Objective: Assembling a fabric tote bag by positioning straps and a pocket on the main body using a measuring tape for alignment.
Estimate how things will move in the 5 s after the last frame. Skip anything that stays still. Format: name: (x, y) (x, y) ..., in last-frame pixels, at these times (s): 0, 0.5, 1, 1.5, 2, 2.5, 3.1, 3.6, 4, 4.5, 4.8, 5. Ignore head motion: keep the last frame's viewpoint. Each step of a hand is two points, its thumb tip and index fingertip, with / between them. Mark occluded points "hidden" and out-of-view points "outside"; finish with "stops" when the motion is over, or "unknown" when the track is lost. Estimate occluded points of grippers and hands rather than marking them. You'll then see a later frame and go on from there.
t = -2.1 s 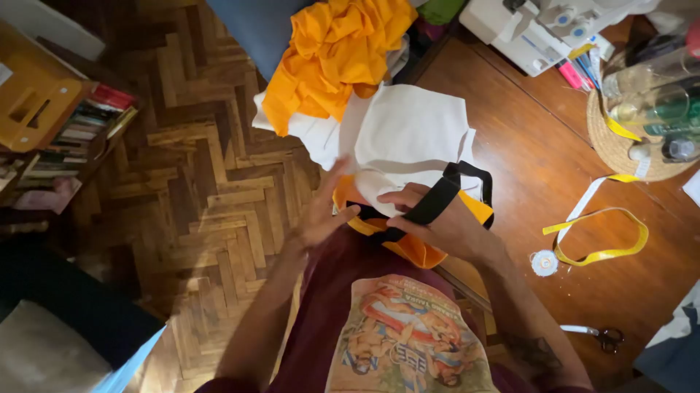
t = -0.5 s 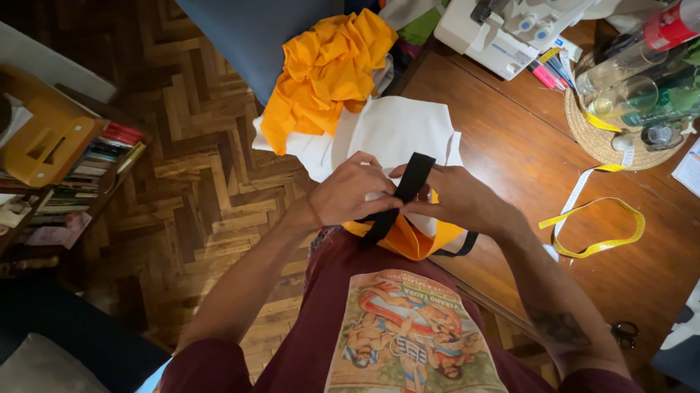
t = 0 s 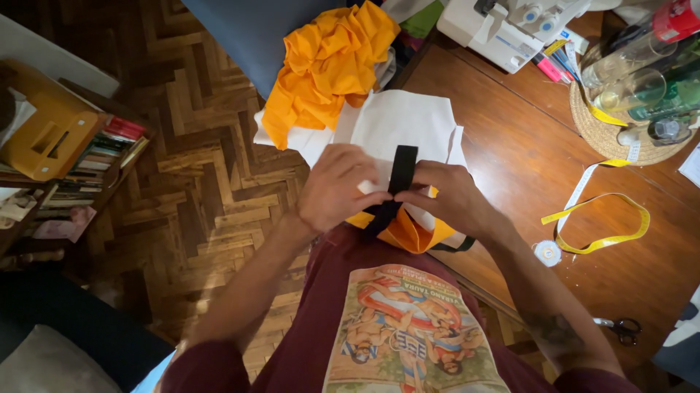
white and orange fabric tote bag: (407, 164) (395, 163) (394, 163) (399, 161) (408, 154) (427, 165) (444, 140) (438, 143) (435, 141) (449, 132) stops
long black webbing strap: (400, 177) (406, 184) (410, 182) (388, 185) (412, 173) (468, 174) (479, 159) (468, 157) (470, 149) (473, 149) (470, 151) (464, 153)
left hand: (391, 194)/(376, 181) (362, 237)/(359, 240) (363, 238)/(352, 248) (389, 196)/(390, 194) (391, 209)/(389, 203) (388, 221)/(387, 218) (385, 220)/(386, 221) (410, 207)/(411, 210) (414, 219)/(408, 220) (444, 215)/(448, 164) (451, 186)/(441, 175) (450, 186)/(434, 179)
right hand: (400, 198)/(397, 190) (402, 203)/(410, 200) (410, 194)/(413, 187) (394, 202)/(400, 200) (417, 190)/(423, 181) (466, 202)/(470, 192) (474, 179)/(480, 169) (465, 177)/(466, 166) stops

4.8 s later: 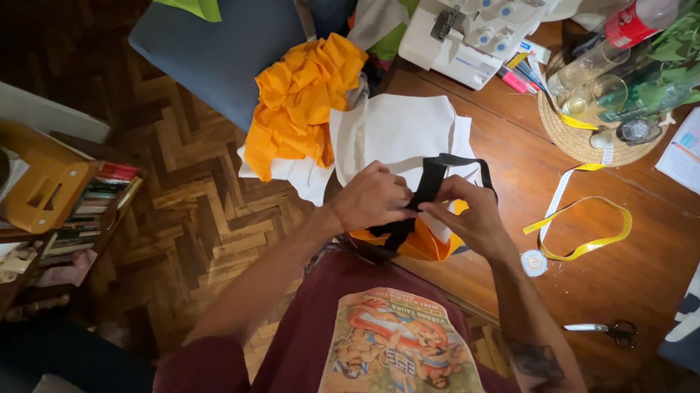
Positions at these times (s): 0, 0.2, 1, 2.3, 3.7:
white and orange fabric tote bag: (410, 166) (407, 167) (402, 175) (399, 167) (413, 180)
long black webbing strap: (430, 183) (423, 187) (422, 186) (413, 187) (410, 143)
left hand: (416, 217)/(406, 207) (415, 218)/(400, 212) (397, 237)/(391, 219) (415, 220)/(406, 199) (399, 232)/(396, 219)
right hand: (429, 206)/(430, 195) (428, 211)/(426, 197) (427, 207)/(426, 193) (415, 210)/(421, 196) (444, 173)/(447, 153)

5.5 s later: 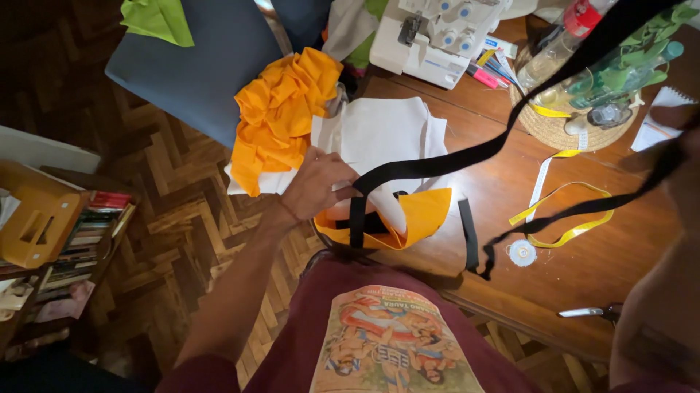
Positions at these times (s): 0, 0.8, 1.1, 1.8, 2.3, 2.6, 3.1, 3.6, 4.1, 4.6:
white and orange fabric tote bag: (389, 180) (380, 175) (383, 167) (379, 162) (382, 160) (374, 165) (364, 177) (366, 177) (351, 186) (358, 186)
long black webbing strap: (448, 164) (413, 162) (371, 188) (370, 190) (373, 182) (379, 177) (393, 177) (394, 171) (359, 194) (375, 190)
left hand: (360, 192)/(362, 193) (362, 199)/(361, 193) (370, 207)/(356, 201) (374, 208)/(360, 196) (373, 199)/(362, 190) (381, 194)/(366, 183) (328, 202)/(311, 178) (353, 241)/(319, 194) (331, 240)/(307, 201) (357, 237)/(348, 230)
right hand: (699, 126)/(668, 113) (534, 215)/(520, 168) (400, 192)/(375, 151) (379, 181)/(385, 177) (378, 193)/(380, 191) (382, 188)/(385, 184) (401, 170)/(403, 167) (403, 161)/(413, 159) (362, 192)/(369, 188) (375, 189)/(386, 178)

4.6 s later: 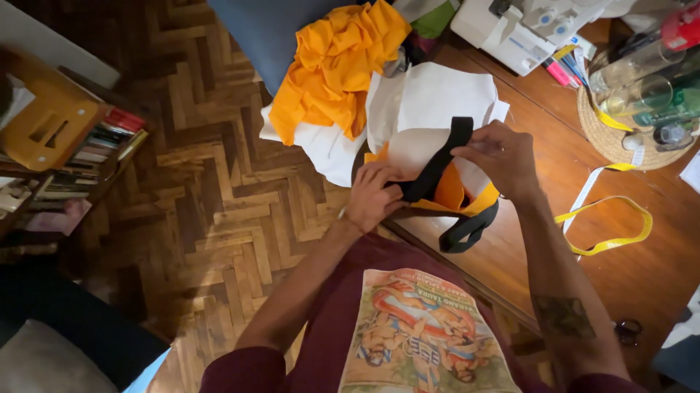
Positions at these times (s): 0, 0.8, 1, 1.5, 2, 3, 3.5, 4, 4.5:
white and orange fabric tote bag: (429, 147) (433, 142) (434, 142) (442, 142) (447, 140) (451, 137) stops
long black webbing strap: (446, 155) (443, 144) (439, 148) (440, 150) (445, 143) (440, 137) (439, 142) (433, 148) (435, 148)
left hand: (407, 202)/(399, 193) (424, 202)/(410, 176) (420, 190)/(406, 180) (417, 199)/(405, 176) (397, 192)/(415, 165) (437, 150)/(428, 135) (438, 149)/(429, 143) (438, 157)/(422, 148) (439, 159)/(423, 150)
right hand: (456, 151)/(470, 143) (455, 137)/(464, 137) (457, 139)/(471, 120) (452, 140)/(466, 117) (460, 121)/(474, 110) (456, 122)/(468, 108) (450, 139)/(456, 130) (453, 199)/(451, 180) (429, 200)/(426, 173)

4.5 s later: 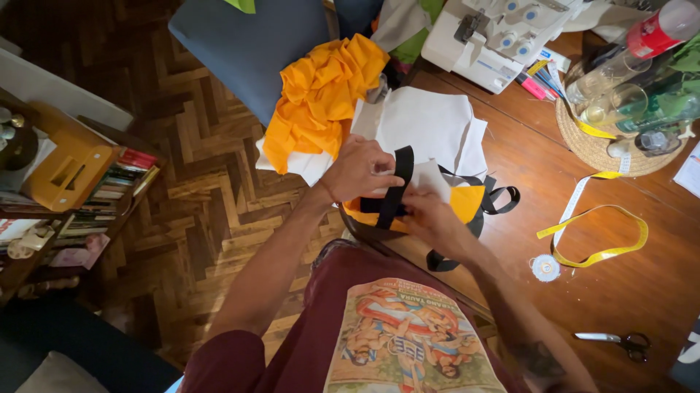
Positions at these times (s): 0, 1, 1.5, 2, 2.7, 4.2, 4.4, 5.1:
white and orange fabric tote bag: (418, 162) (424, 171) (434, 170) (436, 168) (435, 165) (413, 161) (411, 161) (401, 160)
long black webbing strap: (400, 175) (394, 177) (393, 172) (395, 172) (398, 169) (406, 170) (403, 168) (421, 161)
left hand: (404, 185)/(390, 177) (395, 185)/(382, 179) (393, 184)/(379, 176) (395, 184)/(379, 178) (402, 183)/(384, 176) (416, 168)/(398, 162) (415, 166)/(399, 159) (369, 132)/(367, 118)
right hand: (399, 224)/(394, 198) (601, 173)/(602, 163) (545, 278)/(548, 270) (587, 293)/(591, 287) (576, 295)/(573, 300) (423, 176)/(418, 175) (418, 165)/(412, 165) (438, 150)/(436, 148)

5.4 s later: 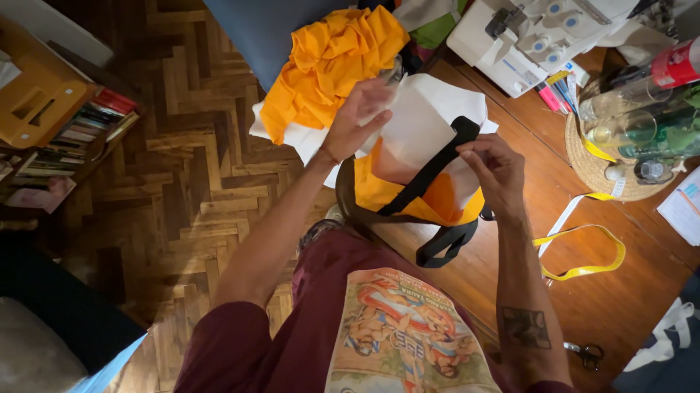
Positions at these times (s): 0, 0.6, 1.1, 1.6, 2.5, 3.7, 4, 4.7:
white and orange fabric tote bag: (418, 153) (420, 151) (423, 152) (422, 151) (434, 150) (431, 149) (428, 151) (416, 147)
long black webbing strap: (443, 159) (440, 161) (445, 164) (442, 164) (440, 151) (436, 159) (430, 169) (431, 169)
left hand: (394, 112)/(385, 81) (445, 161)/(447, 127) (414, 132)/(418, 119) (418, 141)/(409, 128) (431, 153)/(427, 140) (394, 199)/(399, 171) (379, 210)/(372, 212) (379, 147)/(396, 132)
right hand: (463, 151)/(461, 148) (458, 155)/(456, 152) (462, 160)/(459, 156) (461, 155)/(458, 152) (451, 151)/(449, 145) (446, 158)/(440, 154) (442, 164)/(434, 159) (442, 171)/(437, 166)

